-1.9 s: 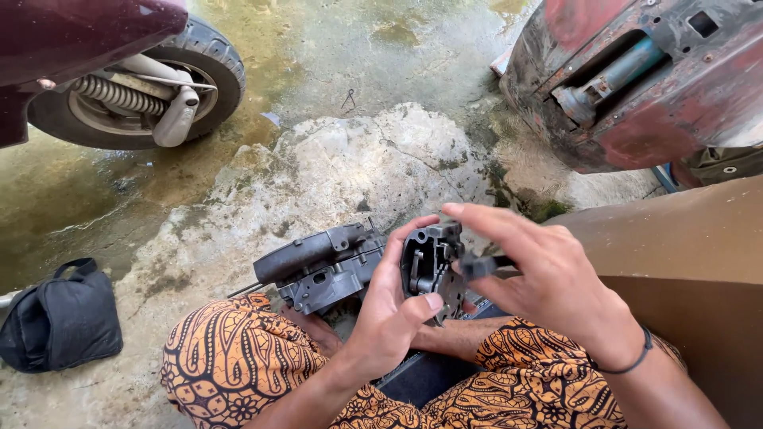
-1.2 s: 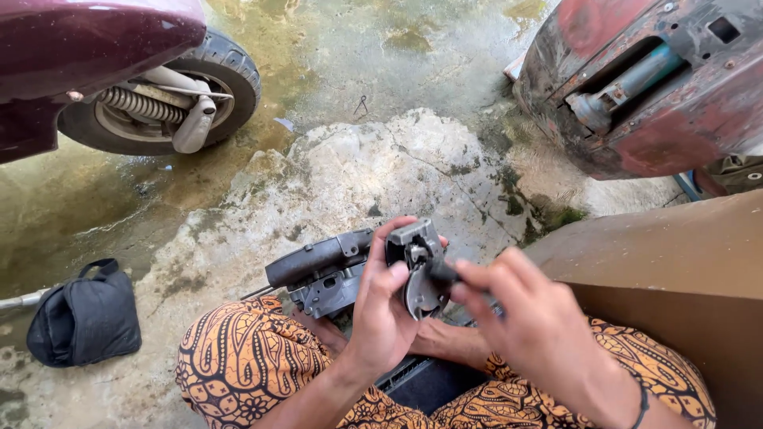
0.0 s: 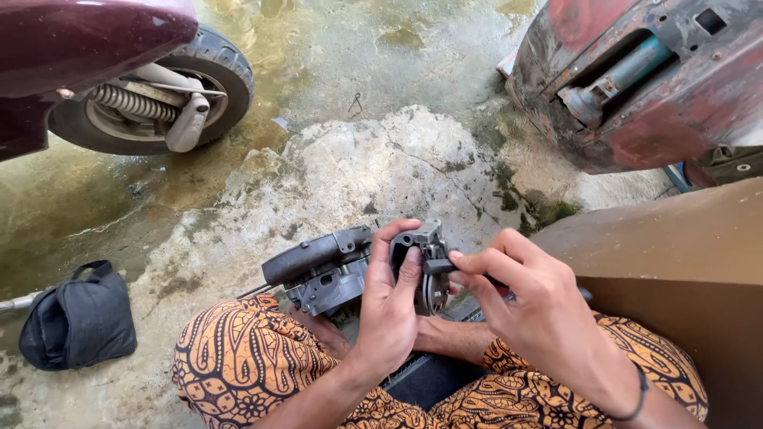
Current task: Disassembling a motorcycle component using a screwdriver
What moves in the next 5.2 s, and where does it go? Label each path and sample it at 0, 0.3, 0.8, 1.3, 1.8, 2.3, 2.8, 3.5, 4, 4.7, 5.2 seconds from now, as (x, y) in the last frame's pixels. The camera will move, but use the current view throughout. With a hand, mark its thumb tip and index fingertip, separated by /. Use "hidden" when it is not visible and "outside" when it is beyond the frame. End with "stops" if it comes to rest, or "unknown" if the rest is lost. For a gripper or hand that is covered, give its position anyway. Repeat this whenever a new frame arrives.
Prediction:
grey rounded metal gear selector housing: (424, 267) (411, 262) (427, 277) (420, 270) (421, 276) (422, 279) (410, 279) (419, 287) (412, 286) (398, 279) (404, 287)
black toothbrush-style cleaning brush: (498, 279) (520, 265) (520, 271) (550, 253) (502, 262) (489, 277) (512, 255) (489, 286) (493, 295) (512, 271) (490, 280)
left hand: (416, 251)/(415, 228) (405, 241)/(401, 222) (426, 257)/(425, 237) (402, 243)/(418, 229) (404, 249)/(420, 236) (398, 246)/(418, 235) (384, 246)/(408, 235) (414, 256)/(417, 240) (408, 255)/(410, 241) (388, 249)/(398, 233) (392, 253)/(412, 246)
right hand: (461, 277)/(459, 264) (489, 264)/(485, 245) (474, 277)/(467, 259) (504, 251)/(497, 237) (462, 272)/(456, 261) (455, 274)/(451, 265) (477, 262)/(478, 255) (450, 281)/(450, 274) (454, 293)/(458, 282) (483, 270)/(483, 253) (466, 283)/(462, 257)

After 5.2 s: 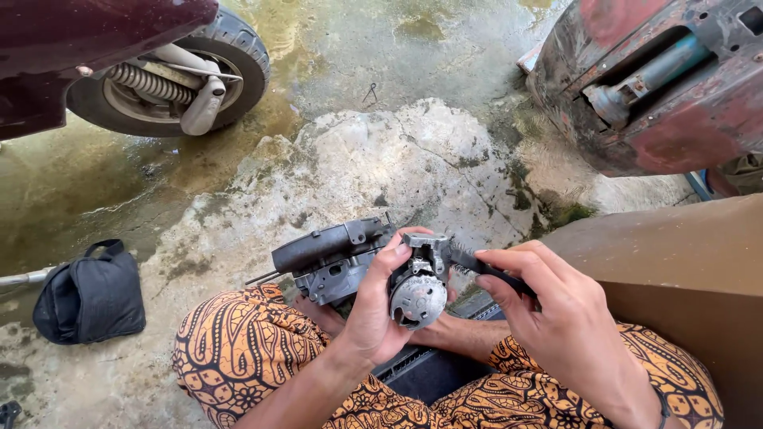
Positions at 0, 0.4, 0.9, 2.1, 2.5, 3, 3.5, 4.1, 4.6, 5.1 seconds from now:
grey rounded metal gear selector housing: (420, 281) (406, 265) (417, 251) (454, 254) (451, 256) (438, 254) (437, 252) (436, 255) (433, 259) (432, 261)
black toothbrush-style cleaning brush: (510, 279) (512, 264) (517, 227) (540, 290) (570, 256) (548, 256) (545, 243) (514, 275) (519, 280) (527, 274)
left hand: (409, 247)/(430, 240) (394, 236)/(393, 235) (411, 216)/(427, 229) (452, 223)/(469, 219) (455, 226)/(470, 218) (435, 220)/(459, 215) (432, 217)/(464, 215) (435, 231)/(462, 223) (425, 227)/(460, 231) (427, 226)/(453, 236)
right hand: (485, 280)/(482, 254) (489, 271)/(480, 242) (486, 242)/(472, 227) (457, 319)/(473, 286) (506, 257)/(506, 243) (490, 261)/(495, 261) (489, 254)/(492, 247) (458, 313)/(461, 283) (439, 325)/(465, 285) (451, 312)/(478, 283)

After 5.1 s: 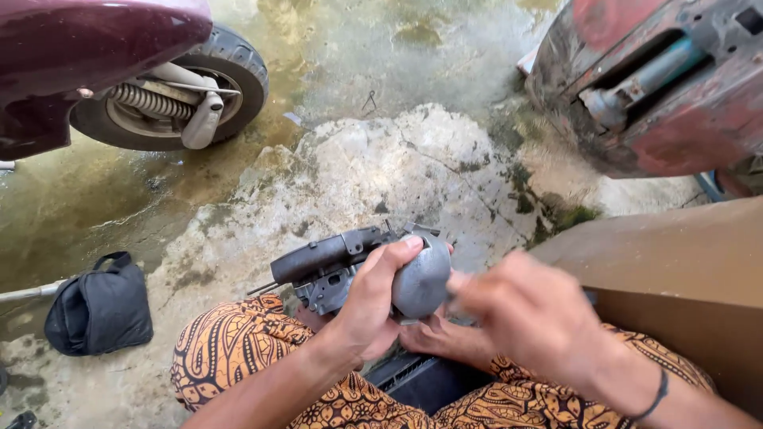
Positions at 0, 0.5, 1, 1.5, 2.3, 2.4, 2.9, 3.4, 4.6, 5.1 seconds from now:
grey rounded metal gear selector housing: (421, 276) (420, 272) (417, 261) (409, 254) (410, 255) (410, 257) (411, 267) (413, 269) (427, 280) (429, 280)
black toothbrush-style cleaning brush: (510, 292) (500, 291) (501, 286) (504, 276) (492, 277) (492, 275) (483, 271) (503, 256) (488, 293) (494, 303)
left hand: (415, 242)/(442, 250) (418, 252)/(442, 249) (442, 283)/(433, 254) (428, 273)/(428, 249) (429, 271)/(421, 249) (429, 275)/(427, 255) (405, 243)/(421, 259) (407, 243)/(424, 254) (430, 258)/(434, 273) (433, 259)/(430, 266)
right hand: (436, 330)/(461, 301) (457, 303)/(457, 279) (461, 298)/(454, 272) (633, 222)/(593, 213) (477, 284)/(477, 271) (478, 286)/(480, 269) (463, 280)/(462, 272) (470, 269)/(467, 258) (437, 326)/(473, 307) (435, 334)/(480, 317)

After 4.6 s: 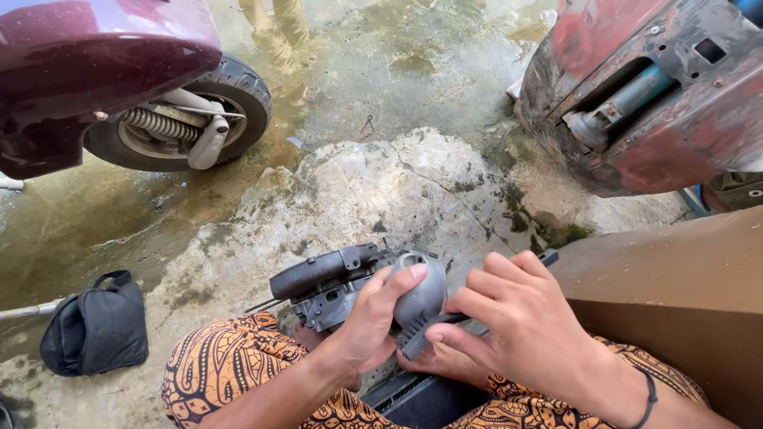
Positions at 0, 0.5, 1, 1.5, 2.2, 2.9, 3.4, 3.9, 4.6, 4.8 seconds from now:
black toothbrush-style cleaning brush: (477, 303) (482, 312) (485, 305) (480, 309) (480, 312) (484, 315) (482, 313) (484, 312) (489, 316) (500, 304)
right hand: (428, 334)/(463, 317) (425, 343)/(469, 326) (428, 339)/(472, 322) (423, 347)/(466, 324) (427, 345)/(467, 321) (433, 345)/(471, 324) (430, 347)/(473, 324) (426, 349)/(472, 326) (425, 348)/(481, 333) (426, 330)/(486, 322)

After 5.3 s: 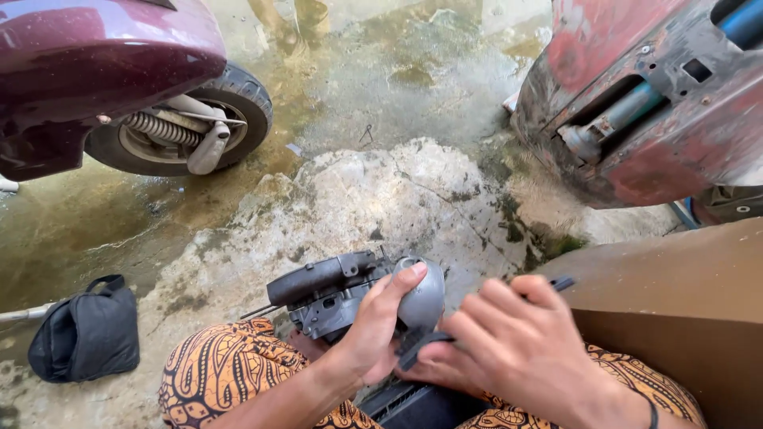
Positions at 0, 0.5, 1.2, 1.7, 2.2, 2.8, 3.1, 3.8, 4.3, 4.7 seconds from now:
black toothbrush-style cleaning brush: (479, 324) (478, 319) (481, 319) (484, 311) (494, 301) (493, 310) (478, 318) (480, 315) (485, 306) (476, 319)
right hand: (411, 355)/(467, 343) (412, 348)/(466, 339) (417, 351)/(457, 330) (419, 346)/(460, 324) (426, 330)/(477, 318) (423, 339)/(475, 323) (415, 350)/(461, 330) (416, 349)/(467, 328) (424, 337)/(467, 319) (420, 342)/(467, 323)

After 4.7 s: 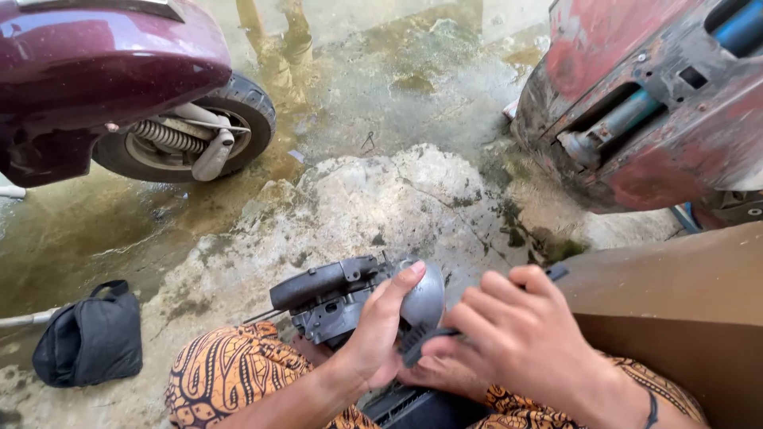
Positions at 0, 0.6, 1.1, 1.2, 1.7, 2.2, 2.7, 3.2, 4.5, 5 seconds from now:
grey rounded metal gear selector housing: (420, 297) (422, 298) (422, 298) (422, 298) (424, 298) (428, 303) (422, 298) (430, 297) (434, 314) (433, 313)
black toothbrush-style cleaning brush: (479, 318) (497, 289) (506, 286) (483, 317) (483, 310) (492, 299) (506, 276) (513, 276) hidden (498, 309)
left hand: (417, 263)/(427, 289) (422, 266)/(430, 295) (421, 265)/(434, 292) (423, 266)/(421, 293) (423, 263)/(436, 296) (431, 270)/(443, 296) (421, 263)/(431, 284) (426, 262)/(443, 284) (435, 286)/(447, 312) (434, 283)/(441, 297)
right hand: (424, 341)/(471, 322) (446, 315)/(490, 298) (449, 309)/(493, 293) (427, 344)/(469, 328) (423, 348)/(469, 323) (434, 333)/(478, 309) (451, 306)/(488, 281) (460, 302)/(500, 281) (455, 348)/(488, 318) (451, 333)/(490, 308)

